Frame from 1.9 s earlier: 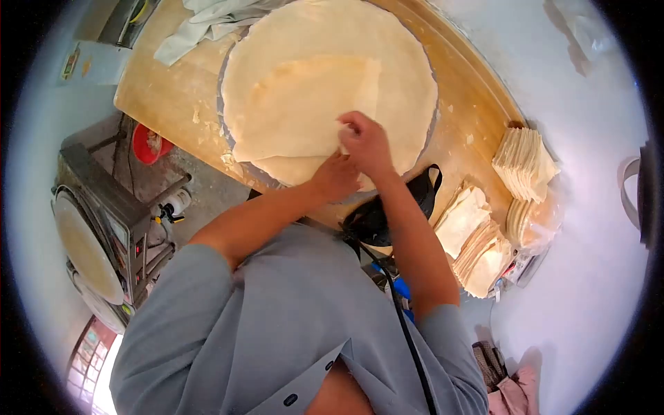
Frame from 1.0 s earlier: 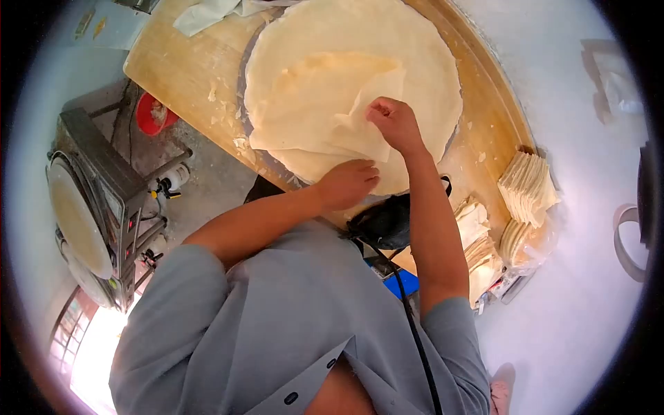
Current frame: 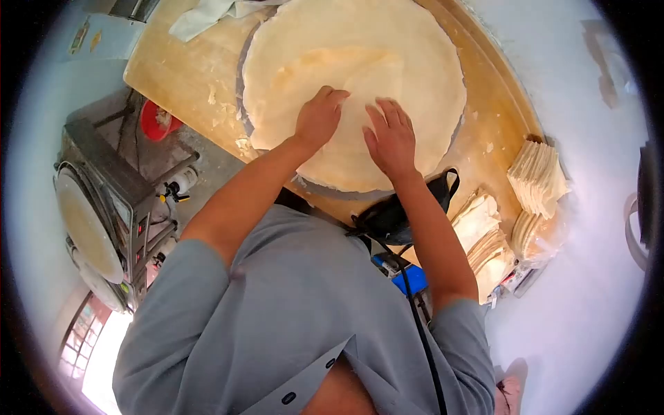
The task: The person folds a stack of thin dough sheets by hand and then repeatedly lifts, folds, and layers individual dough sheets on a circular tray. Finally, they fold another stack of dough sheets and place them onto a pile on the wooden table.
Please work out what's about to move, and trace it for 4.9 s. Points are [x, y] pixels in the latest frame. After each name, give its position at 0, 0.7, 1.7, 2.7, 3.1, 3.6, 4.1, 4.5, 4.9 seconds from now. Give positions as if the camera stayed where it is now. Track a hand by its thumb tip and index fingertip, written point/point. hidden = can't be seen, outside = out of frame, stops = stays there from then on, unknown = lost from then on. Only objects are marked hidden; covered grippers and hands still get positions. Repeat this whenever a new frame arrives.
thin round dough sheet: [334, 95] [332, 101] [367, 102] [359, 90] [363, 92] [379, 110] [480, 251] [480, 234] [476, 230]
left hand: [337, 108]/[345, 95] [263, 140]/[264, 147] [362, 144]/[365, 138] [330, 75]/[338, 64] [341, 127]/[362, 93] [333, 112]/[330, 85] [459, 230]/[458, 212] [455, 239]/[460, 222] [443, 237]/[451, 221]
right hand: [367, 129]/[372, 107] [331, 128]/[345, 96] [342, 171]/[345, 169] [367, 133]/[370, 129] [387, 133]/[406, 126] [383, 138]/[391, 131] [476, 258]/[484, 238] [469, 250]/[480, 242] [463, 252]/[476, 246]

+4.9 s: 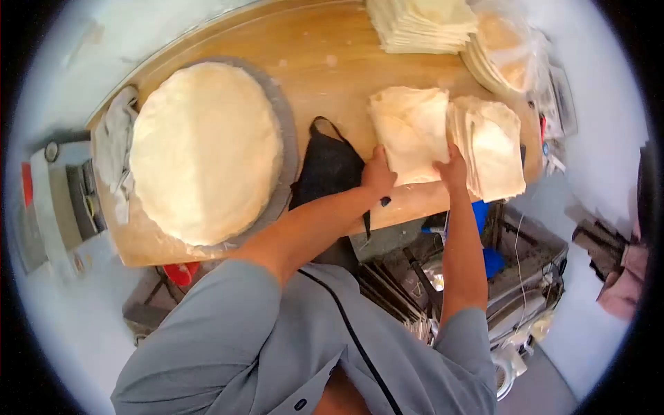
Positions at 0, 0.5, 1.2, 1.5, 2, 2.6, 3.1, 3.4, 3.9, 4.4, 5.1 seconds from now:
thin round dough sheet: [411, 133] [406, 132] [395, 132] stops
left hand: [391, 174]/[382, 152] [290, 189]/[290, 167] [187, 237]/[188, 227] [180, 245]/[182, 237] [180, 246]/[182, 238] [183, 242]/[185, 235] [184, 243]/[186, 235] [185, 243]/[187, 235] [187, 242]/[188, 234] [203, 186]/[210, 180] [211, 137]/[216, 136]
right hand: [437, 163]/[446, 142] [381, 109]/[418, 94] [275, 122]/[281, 117] [271, 120]/[278, 115] [265, 108]/[270, 103] [269, 110]/[272, 104] [260, 111]/[264, 111] [264, 117]/[273, 115] [256, 122]/[265, 117] [254, 129]/[261, 123] [268, 136]/[265, 132]

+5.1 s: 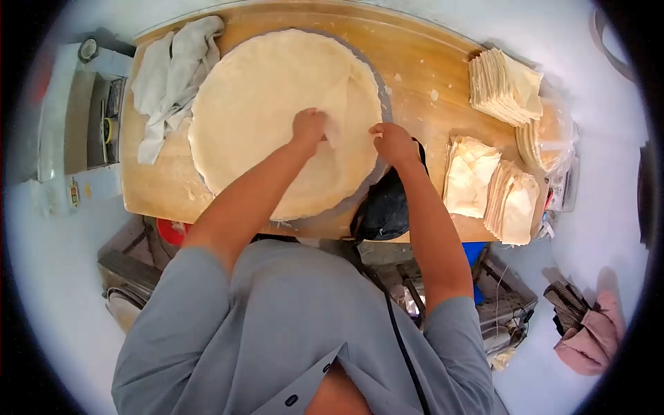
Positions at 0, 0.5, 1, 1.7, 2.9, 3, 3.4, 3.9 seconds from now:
thin round dough sheet: [282, 122] [246, 123] [132, 146] [113, 188] [269, 155] [268, 159] [263, 140] [269, 137]
left hand: [326, 115]/[330, 117] [206, 95]/[214, 93] [39, 172]/[49, 150] unknown
right hand: [380, 140]/[374, 134] [365, 152]/[364, 136] [237, 222]/[232, 188] [149, 205]/[143, 183] [354, 192]/[344, 188] [354, 199]/[346, 193] [346, 124]/[348, 117] [358, 142]/[368, 132]

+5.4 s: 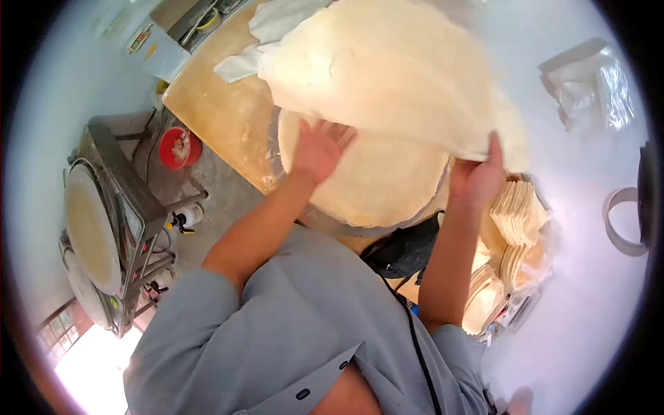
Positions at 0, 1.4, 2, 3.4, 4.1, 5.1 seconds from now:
thin round dough sheet: [384, 75] [355, 142] [344, 146] [358, 146] [389, 155] [354, 143]
left hand: [299, 112]/[333, 107] [366, 221]/[375, 205] [357, 196]/[360, 190] [286, 150]/[282, 154] [372, 190]/[376, 184] [364, 193]/[368, 191]
right hand: [496, 136]/[491, 123] [363, 175]/[363, 172] [412, 143]/[401, 137] [342, 182]/[357, 159] [365, 210]/[367, 205] [361, 126]/[367, 109]

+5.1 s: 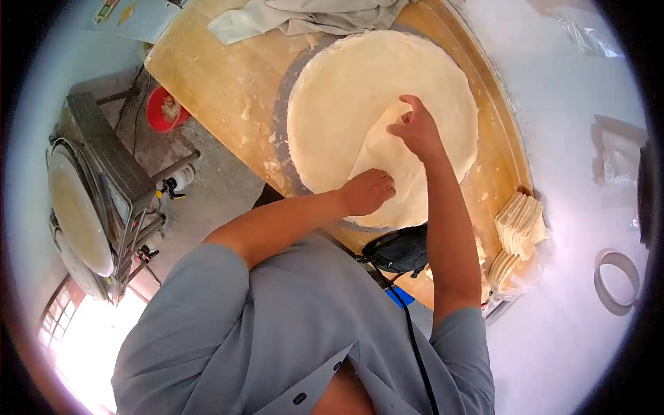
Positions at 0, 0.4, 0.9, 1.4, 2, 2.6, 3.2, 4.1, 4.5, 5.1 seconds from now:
thin round dough sheet: [389, 158] [385, 153] [404, 147] [424, 193] [478, 278] [466, 269] [465, 264] stops
thin round dough sheet: [358, 99] [358, 99] [358, 99] [358, 99] [358, 99] [358, 99] [358, 99] [393, 130] stops
left hand: [382, 198]/[386, 196] [374, 205]/[386, 194] [389, 168]/[403, 137] [396, 183]/[387, 175] [463, 279]/[466, 270] [445, 266]/[446, 258] [373, 210]/[374, 202] [319, 166]/[320, 161] [314, 171]/[316, 164] [322, 174]/[325, 169]
right hand: [393, 125]/[402, 103] [395, 110]/[393, 91] [402, 177]/[421, 176] [427, 217]/[432, 198] [463, 294]/[471, 286] [455, 265]/[471, 270] [461, 204]/[462, 199] [461, 171]/[462, 172] stops

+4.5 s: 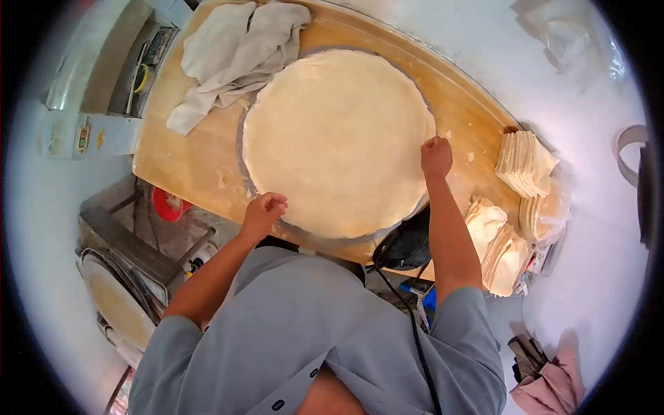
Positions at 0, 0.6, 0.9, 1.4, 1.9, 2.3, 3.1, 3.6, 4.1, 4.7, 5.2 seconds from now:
thin round dough sheet: [338, 142] [339, 143] [338, 142] [321, 141] [311, 154] [322, 170] [358, 83] [335, 145] [335, 151] [331, 127] [337, 130]
left hand: [283, 206]/[285, 201] [290, 207]/[293, 201] [298, 204]/[300, 198] [331, 122]/[340, 98] [327, 87]/[359, 77] [285, 100]/[288, 98] [124, 12]/outside [242, 207]/[259, 193] [254, 231]/[269, 222] [268, 124]/[258, 120] [272, 118]/[260, 118]
right hand: [429, 145]/[429, 147] [424, 150]/[428, 148] [410, 147]/[411, 146] [351, 174]/[354, 177] [339, 251]/[339, 249] [381, 298]/[384, 291] [575, 190]/[577, 184] [441, 219]/[439, 216] [408, 235]/[410, 231] [401, 124]/[403, 129] [423, 169]/[423, 168]

